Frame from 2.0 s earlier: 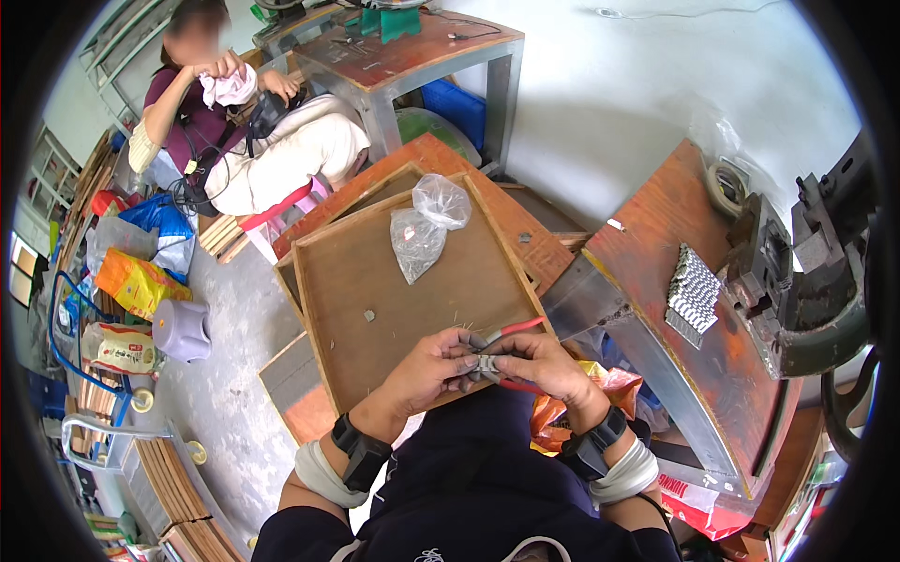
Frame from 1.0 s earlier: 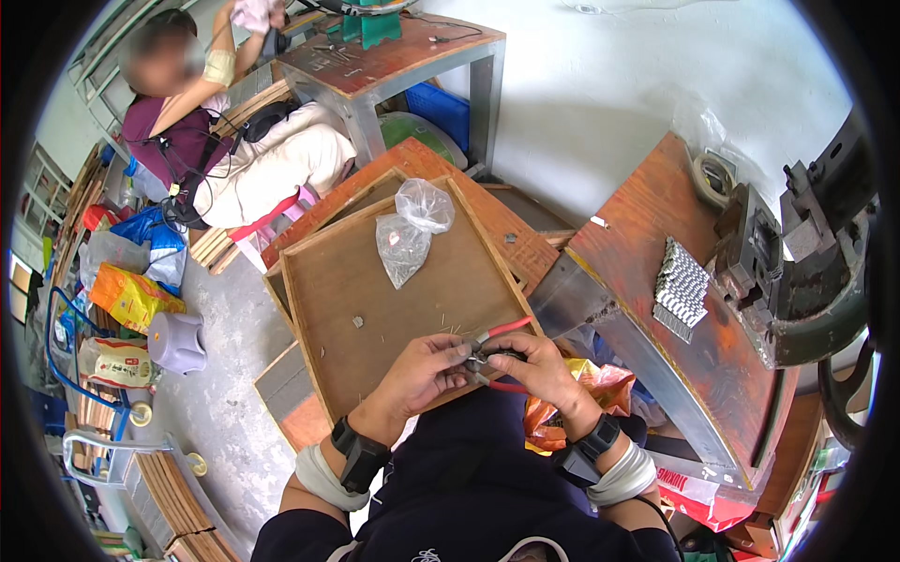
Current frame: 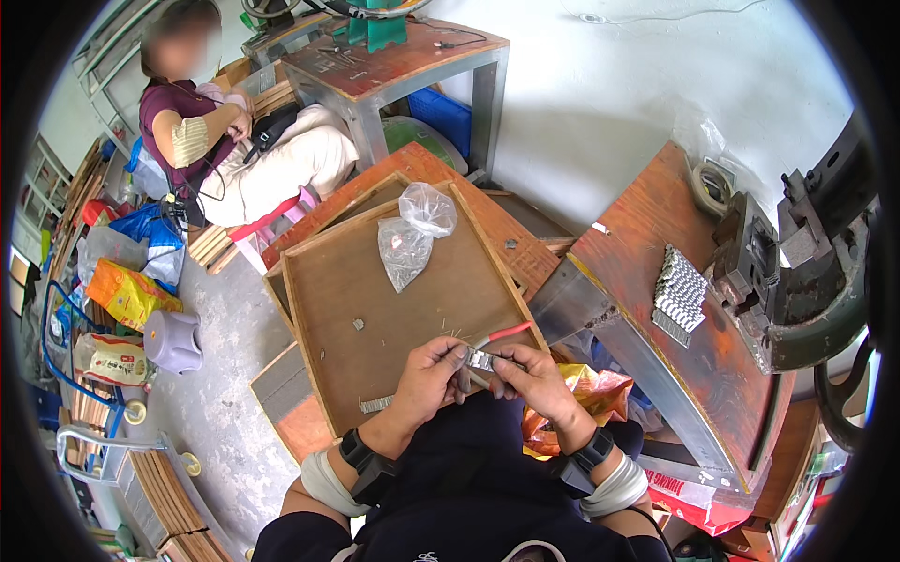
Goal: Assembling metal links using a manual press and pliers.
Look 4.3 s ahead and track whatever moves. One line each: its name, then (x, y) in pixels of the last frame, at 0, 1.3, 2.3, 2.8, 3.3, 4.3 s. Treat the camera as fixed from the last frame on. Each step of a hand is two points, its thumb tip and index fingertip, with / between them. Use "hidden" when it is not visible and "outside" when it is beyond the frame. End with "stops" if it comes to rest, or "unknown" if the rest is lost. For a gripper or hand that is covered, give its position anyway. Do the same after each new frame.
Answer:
metal link band: (481, 360) (473, 360) (412, 327) (418, 320) (406, 324) (320, 271)
metal link band: (377, 403) (377, 403) (377, 403) (375, 396) (383, 403) (379, 367)
left hand: (463, 347)/(471, 356) (450, 342)/(462, 346) (400, 333)/(401, 332) (380, 395)/(375, 385) (404, 414)/(400, 404) (406, 383)/(410, 372)
right hand: (497, 362)/(485, 359) (495, 371)/(482, 367) (441, 329)/(439, 315) (450, 315)/(449, 302) (423, 329)/(420, 321) (411, 370)/(403, 357)

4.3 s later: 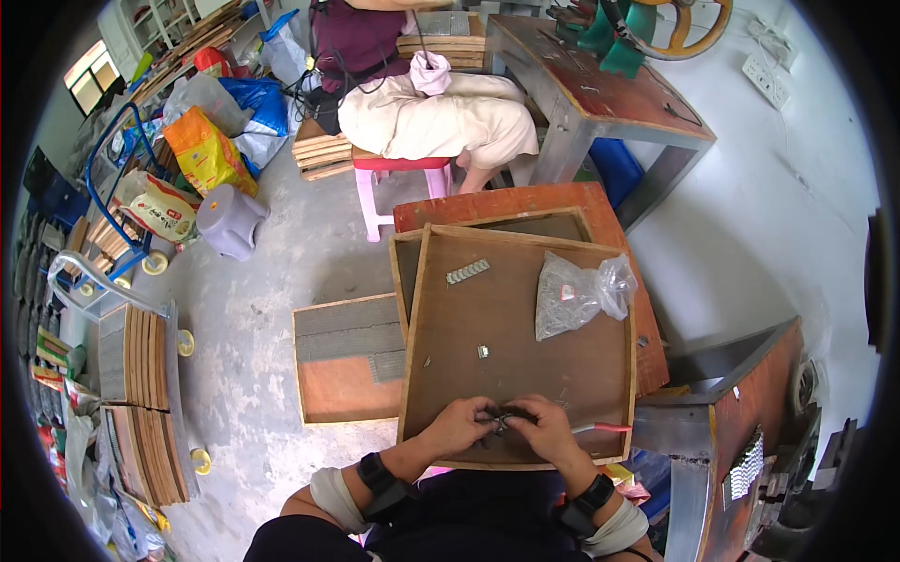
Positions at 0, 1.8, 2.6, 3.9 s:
metal link band: (498, 416) (562, 446) (564, 447) (556, 458)
left hand: (496, 427)/(501, 415) (520, 419)/(534, 419) (542, 439)/(545, 418) (534, 452)/(536, 448)
right hand: (511, 419)/(507, 402) (553, 435)/(568, 402) (553, 429)/(550, 418) (548, 450)/(548, 443)

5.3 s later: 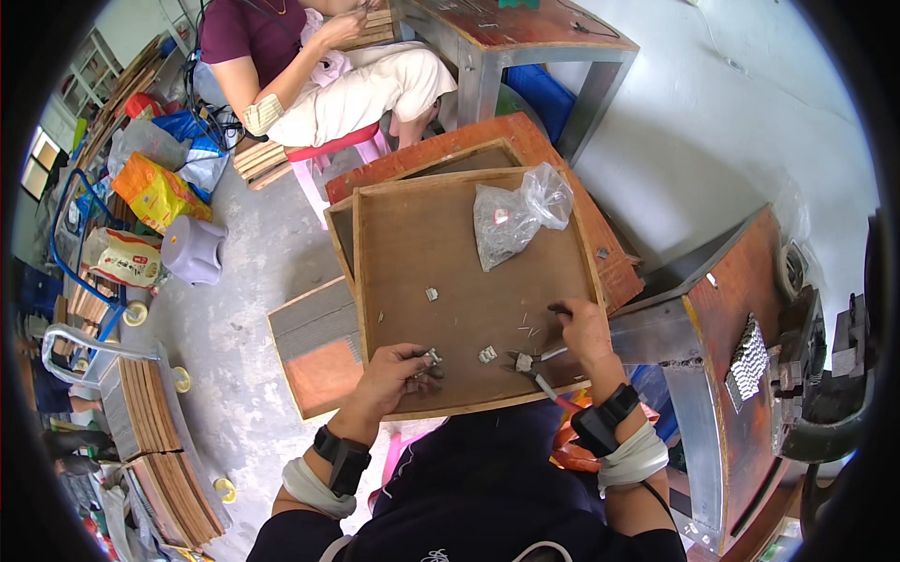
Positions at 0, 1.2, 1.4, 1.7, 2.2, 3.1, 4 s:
metal link band: (429, 358) (460, 370) (462, 372) (465, 370) (465, 370) (465, 368) (479, 375)
left hand: (431, 360)/(440, 355) (461, 376)/(465, 373) (464, 377)/(468, 375) (469, 378)/(471, 377) (469, 375)/(468, 374) (474, 370)/(473, 366) (486, 380)/(485, 376)
right hand: (553, 319)/(546, 309) (476, 371)/(472, 361) (480, 371)/(476, 360) (481, 369)/(479, 358) (479, 368)/(478, 359) (500, 345)/(501, 330) (491, 371)/(489, 362)

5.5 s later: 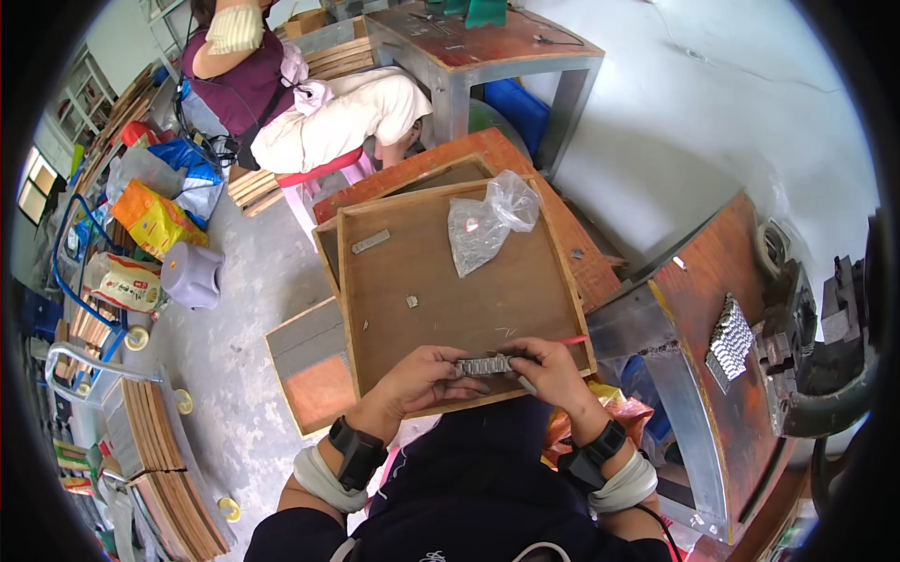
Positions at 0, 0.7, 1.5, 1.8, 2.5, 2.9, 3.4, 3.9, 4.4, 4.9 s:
metal link band: (484, 365) (524, 374) (707, 368) (709, 373) hidden hidden hidden hidden hidden hidden
clear plastic bag of small parts: (488, 223) (488, 223) (488, 223) (488, 223) (488, 223) (488, 223) (488, 223) (488, 223) (456, 216) (479, 226)
left hand: (457, 379)/(481, 358) (505, 377)/(513, 364) (698, 364)/(702, 346) (693, 366)/(702, 349) (719, 377)/(739, 315) (739, 352)/(736, 301) (417, 303)/(414, 291) (433, 301)/(427, 281) (454, 213)/(449, 204) (514, 385)/(519, 371)
right hand: (514, 363)/(504, 347) (547, 376)/(540, 357) (715, 391)/(722, 379) (713, 394)/(726, 381) (725, 385)/(743, 367) (732, 383)/(752, 364) (746, 382)/(756, 373) (745, 385)/(753, 377) (739, 386)/(744, 378) (737, 384)/(745, 377)

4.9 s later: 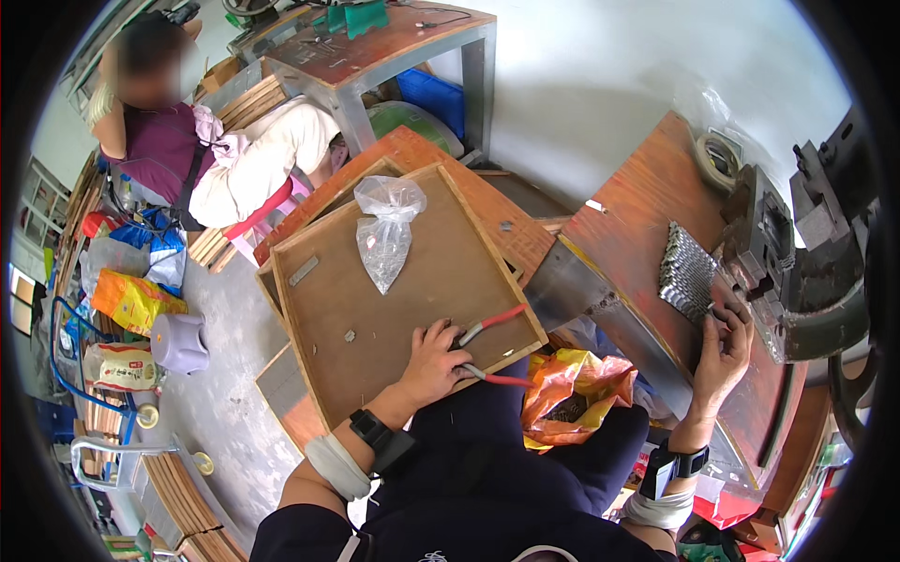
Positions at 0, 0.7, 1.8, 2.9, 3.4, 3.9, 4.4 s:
red-handled pliers: (478, 351) (424, 302) stops
left hand: (468, 374)/(468, 359) (393, 351)/(387, 340) (347, 342)/(344, 344) (351, 359)/(345, 348) (369, 348)/(351, 329) (333, 297)/(310, 280) (326, 312)/(301, 292)

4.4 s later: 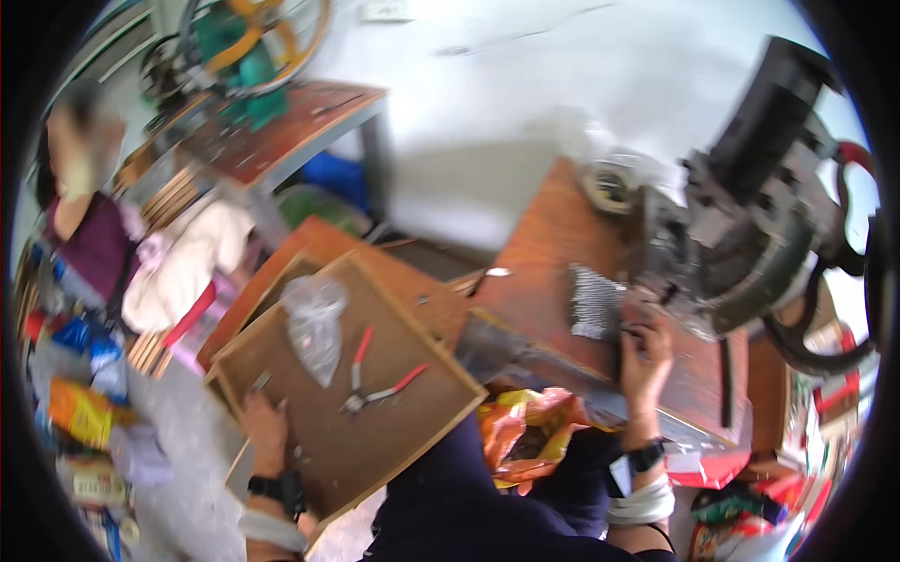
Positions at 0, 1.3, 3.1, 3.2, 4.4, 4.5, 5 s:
stack of metal link bands: (596, 305) (611, 321) (609, 320) (611, 321) (616, 333) (615, 332) (610, 316)
left hand: (283, 405)/(255, 389) (595, 344)/(598, 272) (588, 344)/(593, 299) (587, 343)/(593, 297) (590, 354)/(594, 315) (592, 355)/(598, 316) (597, 331)/(590, 308)
right hand: (626, 339)/(633, 332) (653, 362)/(664, 358) (612, 354)/(626, 321) (612, 353)/(626, 319) (606, 355)/(617, 319) (606, 356)/(616, 317) (621, 362)/(633, 330)

